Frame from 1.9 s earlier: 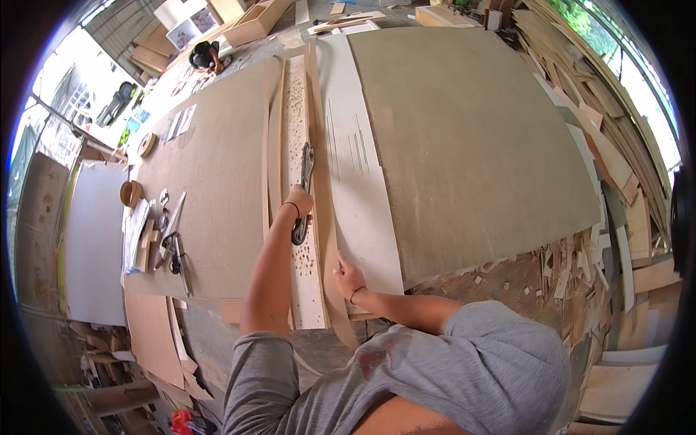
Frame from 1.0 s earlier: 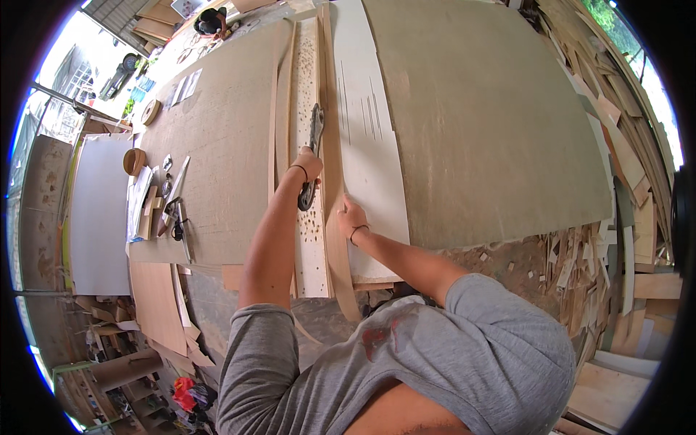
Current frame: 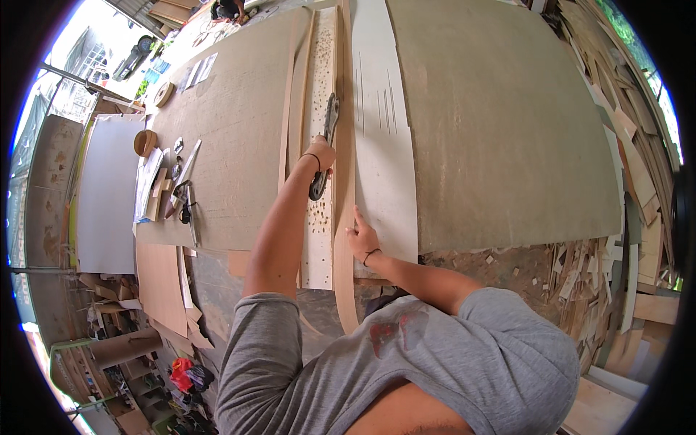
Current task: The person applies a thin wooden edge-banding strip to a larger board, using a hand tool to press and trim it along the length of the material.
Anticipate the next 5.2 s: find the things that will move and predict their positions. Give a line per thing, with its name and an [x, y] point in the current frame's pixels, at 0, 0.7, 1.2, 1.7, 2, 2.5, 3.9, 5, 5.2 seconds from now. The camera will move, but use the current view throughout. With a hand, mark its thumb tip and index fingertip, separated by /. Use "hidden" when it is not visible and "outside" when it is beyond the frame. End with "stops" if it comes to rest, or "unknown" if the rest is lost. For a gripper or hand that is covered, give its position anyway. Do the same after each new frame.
wide wood veneer strip: [345, 158] [348, 152] [348, 153] [347, 148] [347, 139] [348, 132] [351, 117] [349, 91] [349, 89]
left hand: [330, 161]/[329, 164] [335, 155]/[336, 163] [333, 156]/[327, 149] [333, 160]/[329, 153] [336, 162]/[333, 161] [334, 162]/[330, 157] stops
right hand: [350, 229]/[356, 208] [353, 217]/[359, 199] [356, 220]/[360, 204] [353, 224]/[359, 205] [357, 219]/[360, 202] [356, 223]/[363, 202] [363, 195]/[367, 183] [364, 154]/[365, 146] [363, 147]/[364, 142]

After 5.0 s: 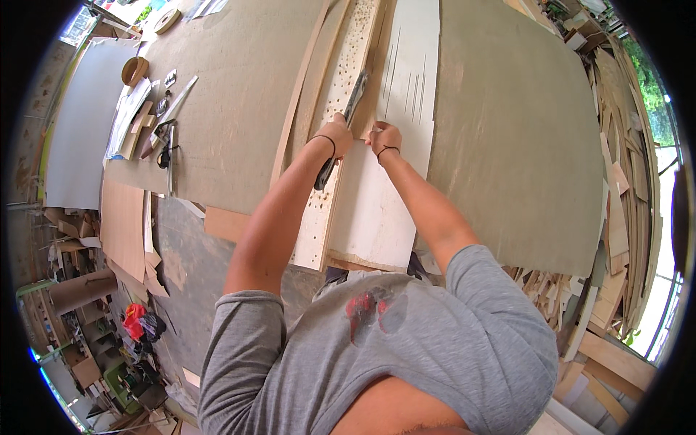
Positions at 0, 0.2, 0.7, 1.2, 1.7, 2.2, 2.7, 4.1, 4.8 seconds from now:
long black metal hand tool: [343, 128] [343, 129] [342, 130] [341, 130] [343, 122] [342, 123] [343, 120] [345, 114] [346, 108]
wide wood veneer strip: [376, 63] [377, 61] [376, 57] [378, 58] [379, 55] [379, 53] [382, 48] stops
left hand: [342, 140]/[336, 128] [342, 136]/[337, 128] [341, 139]/[336, 130] [343, 137]/[336, 132] [347, 129]/[338, 126] [347, 130]/[338, 125] [347, 126]/[339, 123] [350, 121]/[341, 118] [351, 114]/[342, 112]
right hand: [374, 133]/[375, 124] [375, 125]/[375, 119] [372, 123]/[372, 118] [375, 127]/[374, 119] [378, 122]/[375, 113] [381, 113]/[377, 105] [381, 109]/[377, 100] [382, 102]/[379, 94] [380, 100]/[379, 91]

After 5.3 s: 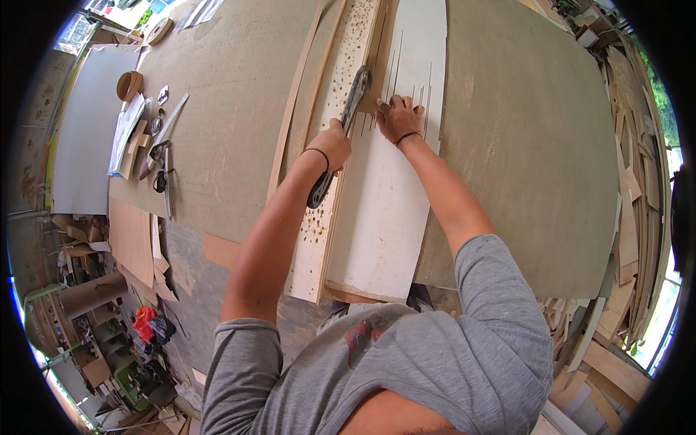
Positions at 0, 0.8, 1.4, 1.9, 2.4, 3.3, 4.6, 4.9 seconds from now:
long black metal hand tool: [341, 134] [341, 128] [343, 123] [342, 119] [339, 135] [338, 132] stops
wide wood veneer strip: [383, 50] [385, 42] [386, 38] [387, 36] [388, 36] [389, 31] [392, 23] [391, 25]
left hand: [345, 141]/[337, 139] [346, 134]/[339, 135] [347, 128]/[339, 129] [348, 125]/[339, 124] [344, 142]/[336, 141] [342, 144]/[334, 146] [345, 137]/[336, 136] [343, 141]/[336, 139]
right hand: [381, 114]/[381, 103] [383, 105]/[382, 96] [383, 101]/[383, 92] [384, 98]/[384, 89] [383, 98]/[383, 89] [384, 94]/[384, 85] stops

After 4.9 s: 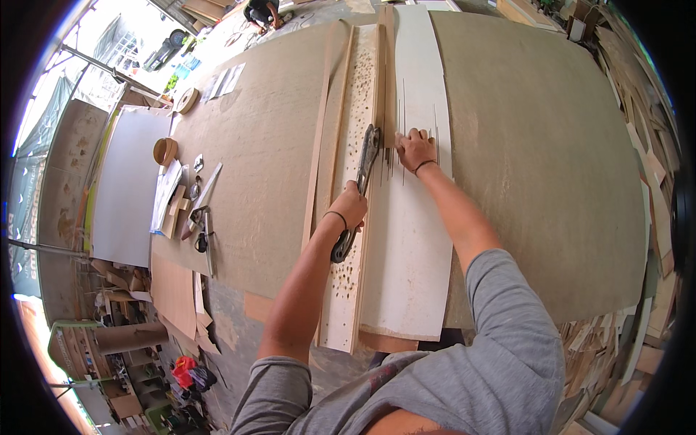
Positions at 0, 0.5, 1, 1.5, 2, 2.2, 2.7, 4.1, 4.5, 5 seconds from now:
long black metal hand tool: [359, 190] [353, 208] [311, 289] [318, 408] [347, 415] [330, 402] [278, 345] [276, 278] stops
left hand: [363, 201]/[357, 200] [358, 224]/[353, 219] [316, 299]/[315, 291] [320, 400]/[316, 400] [352, 408]/[343, 409] [333, 397]/[328, 397] [284, 345]/[274, 344] [381, 427]/[372, 432] [391, 426]/[383, 432] [393, 426]/[385, 432]
right hand: [400, 148]/[399, 138] [481, 225]/[485, 213] [571, 318]/[575, 315] [617, 305]/[607, 300] [614, 285]/[605, 291] [612, 284]/[603, 287] [591, 297]/[594, 303] [425, 89]/[416, 82] [415, 95]/[392, 91] [389, 83]/[383, 83]

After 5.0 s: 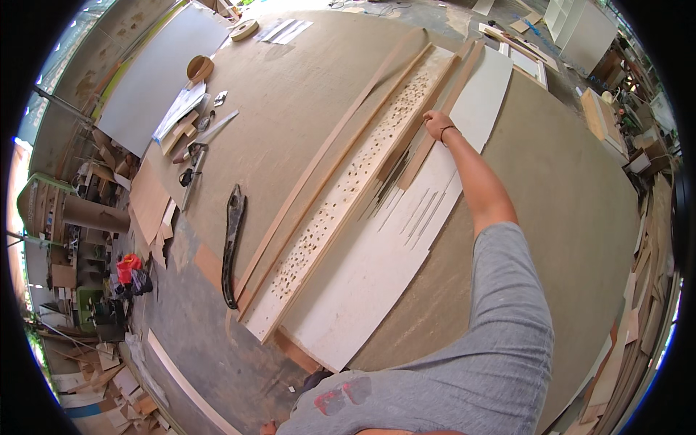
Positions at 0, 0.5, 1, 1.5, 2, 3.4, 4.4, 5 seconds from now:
long thin edge-banding strip: [303, 179] [303, 179] [303, 179] [288, 215] [317, 195] [298, 269] [272, 269] [253, 261]
long thin edge-banding strip: [422, 120] [418, 120] [424, 110] [464, 66] outside [204, 64] [129, 335] [156, 343]
left hand: [274, 414]/[266, 415] [280, 421]/[272, 423] [275, 418]/[269, 421] [237, 355]/[227, 353] [247, 314]/[242, 310] [208, 376]/[211, 371] [182, 364]/[185, 363] [158, 367]/[165, 367]
right hand: [429, 120]/[424, 116] [418, 118]/[412, 113] [424, 106]/[426, 109] [471, 33]/[473, 36] outside [204, 5]/[207, 9] [120, 313]/[121, 309] [157, 364]/[159, 360]

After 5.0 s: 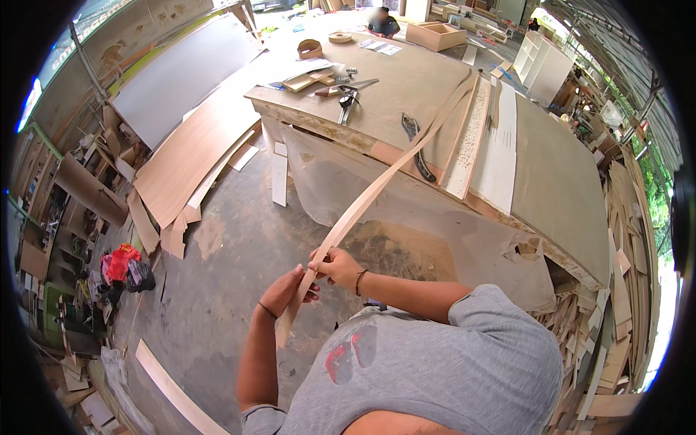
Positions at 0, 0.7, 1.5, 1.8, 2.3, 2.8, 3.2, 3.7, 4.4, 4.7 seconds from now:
long thin edge-banding strip: [368, 198] [363, 193] [351, 166] [340, 158] [329, 132] [318, 115] [308, 100] [319, 88] [350, 82] [336, 86]
long thin edge-banding strip: [375, 187] [355, 173] [302, 125] [279, 111] [271, 83] [269, 68] [263, 54] [283, 45] [336, 63] [327, 66]
left hand: [306, 276]/[311, 281] [246, 278]/[238, 279] [181, 215]/[180, 216] [179, 199]/[179, 198] [193, 159]/[195, 159] [206, 134]/[208, 134] [209, 108]/[211, 108] [238, 92]/[240, 93] [256, 80]/[257, 81] [265, 71]/[266, 72]
right hand: [312, 263]/[313, 260] [375, 166]/[364, 173] [339, 126]/[333, 133] [323, 93]/[319, 96] [299, 56]/[303, 55] [287, 35]/[294, 35] [282, 25]/[288, 25] [302, 13]/[309, 14] [336, 30]/[335, 32] [317, 45]/[312, 52]

